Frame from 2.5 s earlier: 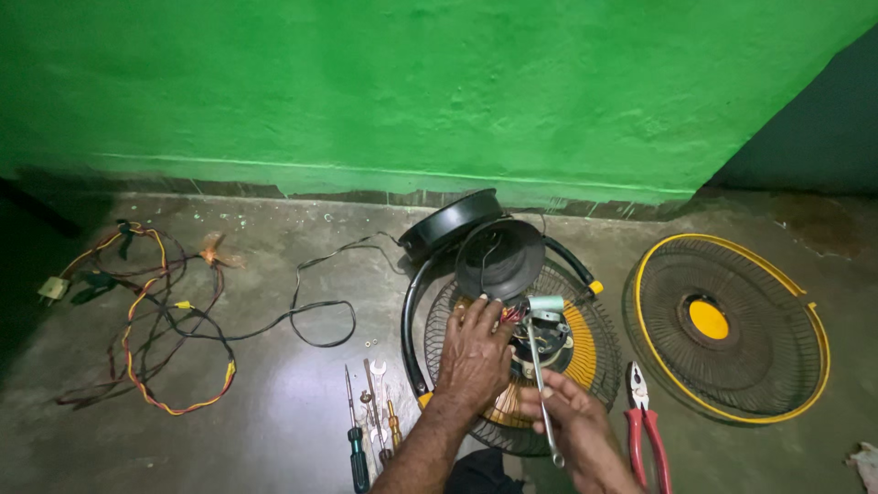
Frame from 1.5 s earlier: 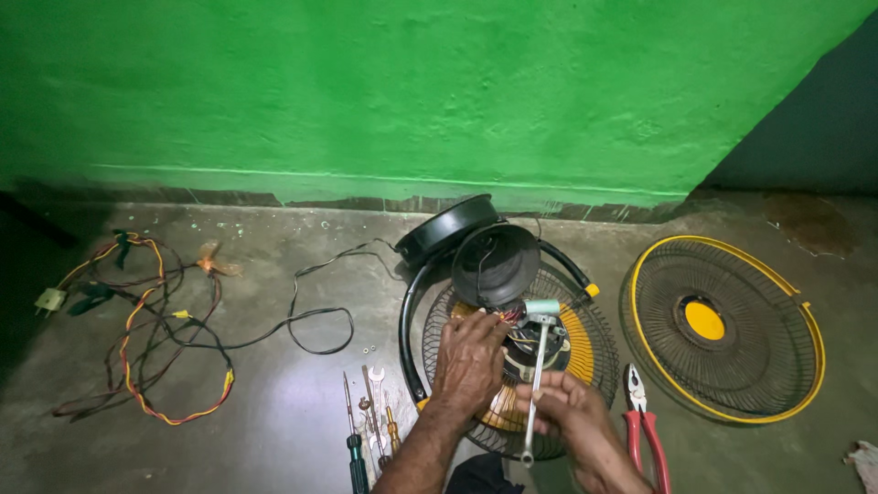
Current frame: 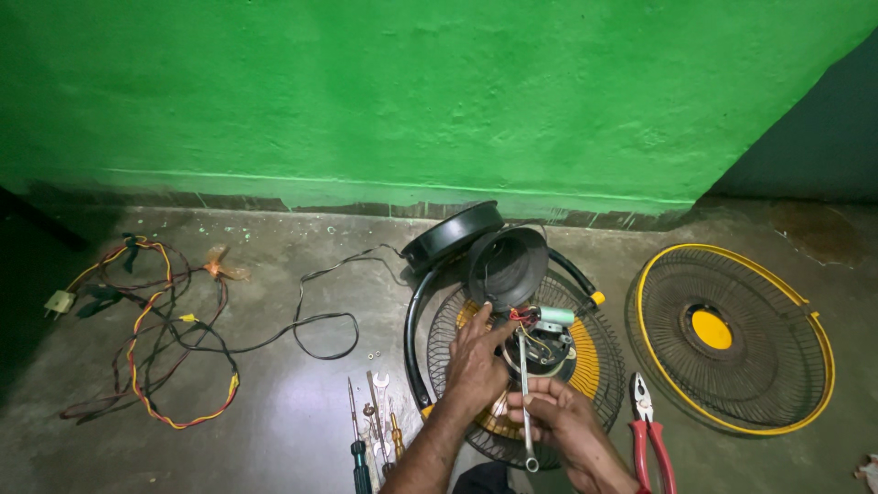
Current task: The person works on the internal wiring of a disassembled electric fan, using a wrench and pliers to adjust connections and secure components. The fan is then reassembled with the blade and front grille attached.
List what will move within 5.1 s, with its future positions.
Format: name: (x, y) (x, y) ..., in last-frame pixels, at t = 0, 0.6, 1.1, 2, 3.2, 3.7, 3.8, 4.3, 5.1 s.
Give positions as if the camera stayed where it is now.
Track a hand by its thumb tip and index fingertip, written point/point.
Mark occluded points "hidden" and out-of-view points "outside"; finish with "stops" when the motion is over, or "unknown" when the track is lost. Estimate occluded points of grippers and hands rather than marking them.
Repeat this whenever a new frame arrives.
long silver wrench: (527, 401) (473, 419) (540, 392) (557, 378) (530, 396) (526, 398) (514, 397) stops
left hand: (493, 360)/(513, 323) (500, 353)/(514, 320) (501, 361)/(509, 319) (499, 347)/(508, 319) (502, 344)/(512, 320) stops
right hand: (529, 397)/(520, 390) (491, 379)/(481, 373) (539, 396)/(526, 385) (560, 384)/(547, 389) (532, 395)/(517, 387) (528, 397)/(518, 395) (513, 394)/(502, 395) (510, 391)/(497, 392) (509, 396)/(496, 392)

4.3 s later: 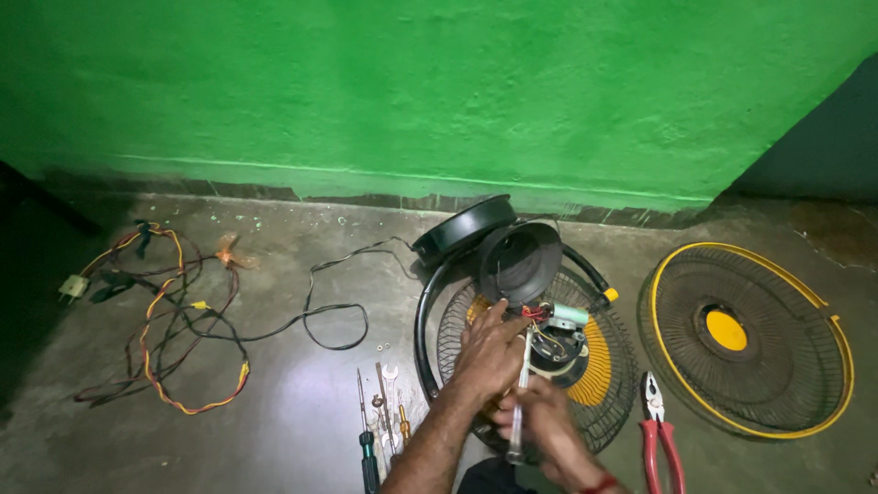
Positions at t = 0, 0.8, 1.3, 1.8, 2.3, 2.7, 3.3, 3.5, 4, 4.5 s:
long silver wrench: (521, 395) (521, 399) (521, 398) (540, 394) (559, 389) (543, 426) (544, 433) stops
right hand: (521, 389)/(507, 389) (519, 393)/(506, 389) (518, 395)/(510, 389) (497, 376)/(485, 366) (561, 395)/(545, 391) (550, 438)/(545, 425) (549, 358)/(562, 328) (537, 333)/(550, 295) (539, 325)/(541, 304) (550, 331)/(543, 302)

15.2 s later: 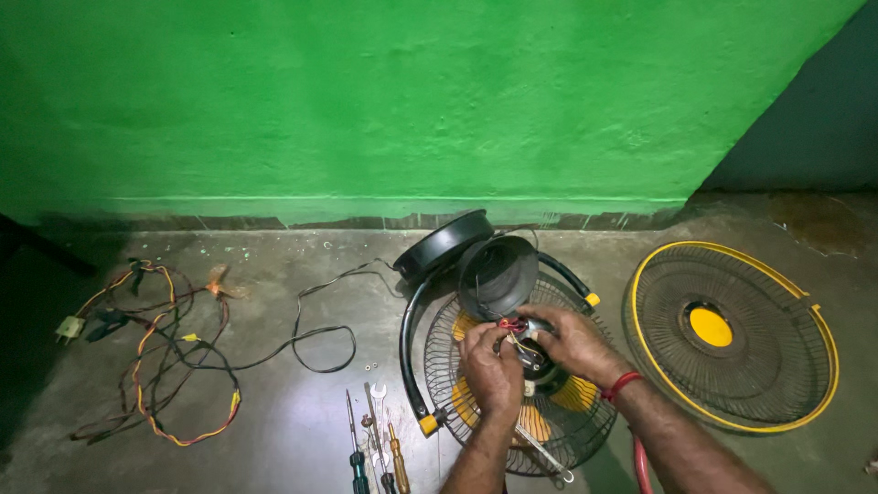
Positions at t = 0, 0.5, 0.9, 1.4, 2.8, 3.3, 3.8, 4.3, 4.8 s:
left hand: (510, 344)/(508, 333) (511, 346)/(507, 336) (513, 346)/(506, 333) (510, 345)/(507, 331) (510, 345)/(506, 335) (495, 348)/(491, 337) (405, 356)/(409, 346) (351, 373)/(352, 365) (350, 373)/(356, 367)
right hand: (534, 337)/(521, 310) (534, 336)/(521, 310) (534, 337)/(521, 310) (533, 336)/(521, 310) (533, 337)/(520, 311) (535, 334)/(519, 308) (518, 327)/(508, 302) (400, 393)/(390, 380) (381, 388)/(377, 377)

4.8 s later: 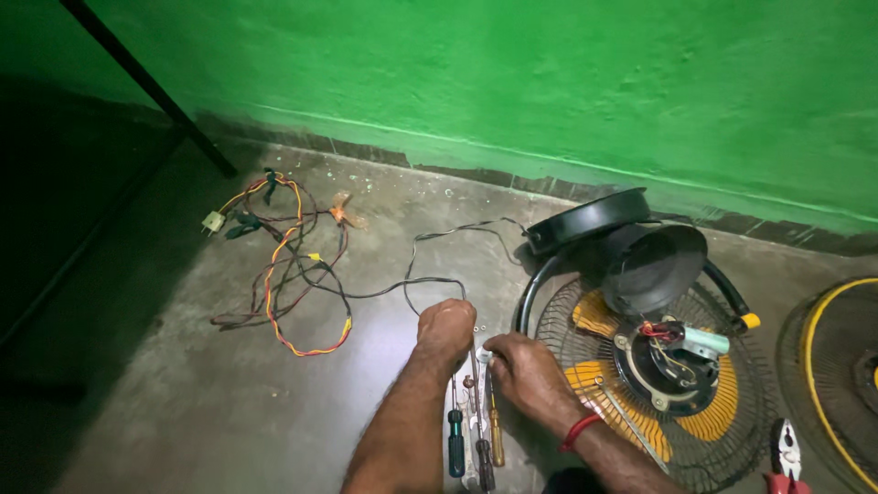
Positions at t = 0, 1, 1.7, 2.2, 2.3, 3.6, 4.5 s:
left hand: (452, 334)/(459, 329) (456, 329)/(463, 322) (481, 318)/(484, 315) (611, 352)/(611, 339) (626, 357)/(620, 333) (670, 392)/(628, 318) (656, 378)/(618, 317)
right hand: (494, 361)/(488, 348) (502, 366)/(497, 354) (560, 398)/(555, 380) (712, 380)/(710, 364) (713, 375)/(713, 358) (694, 361)/(698, 347) (701, 359)/(703, 345)

